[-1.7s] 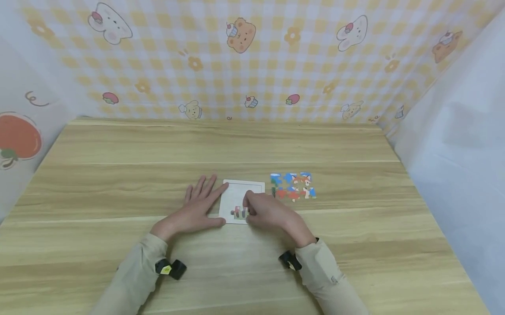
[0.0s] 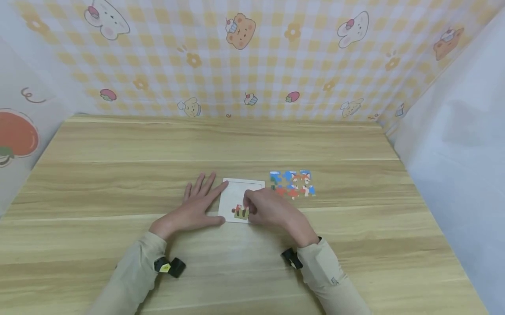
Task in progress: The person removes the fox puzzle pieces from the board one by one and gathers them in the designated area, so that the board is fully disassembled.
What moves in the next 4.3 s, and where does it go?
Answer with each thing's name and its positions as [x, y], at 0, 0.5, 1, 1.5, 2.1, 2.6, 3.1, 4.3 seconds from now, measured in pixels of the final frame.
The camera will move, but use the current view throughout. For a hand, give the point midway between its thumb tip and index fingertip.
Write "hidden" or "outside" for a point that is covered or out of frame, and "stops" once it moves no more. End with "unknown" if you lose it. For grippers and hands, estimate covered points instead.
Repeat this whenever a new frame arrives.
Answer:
puzzle piece with fox legs: [241, 212] [243, 208] [245, 207] [251, 203] [283, 187] [294, 188] [297, 202] [296, 205]
right hand: [246, 214] [248, 209] [251, 206] [258, 203] [288, 189] [299, 189] [302, 202] [301, 205]

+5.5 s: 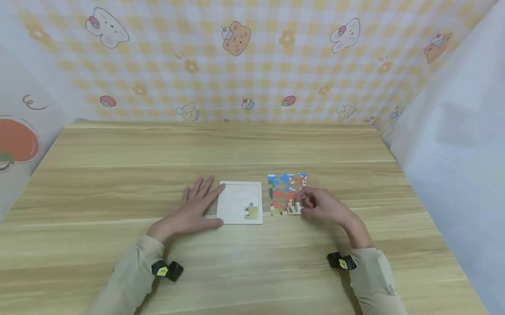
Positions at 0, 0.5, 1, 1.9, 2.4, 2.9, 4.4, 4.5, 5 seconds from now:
right hand: [298, 209] [298, 210] [298, 210] [298, 210] [298, 209] [298, 208] [249, 213] stops

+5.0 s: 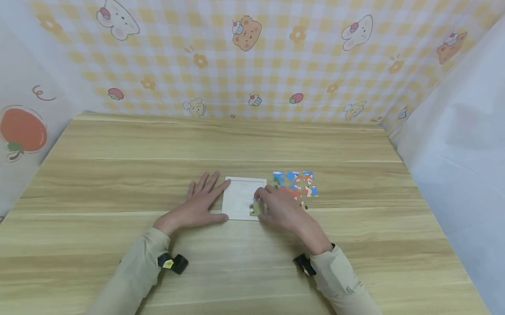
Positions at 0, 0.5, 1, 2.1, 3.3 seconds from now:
green corner puzzle piece: [256, 208] [256, 209] [255, 204] [306, 204] hidden
right hand: [255, 210] [255, 209] [257, 204] [307, 206] unknown

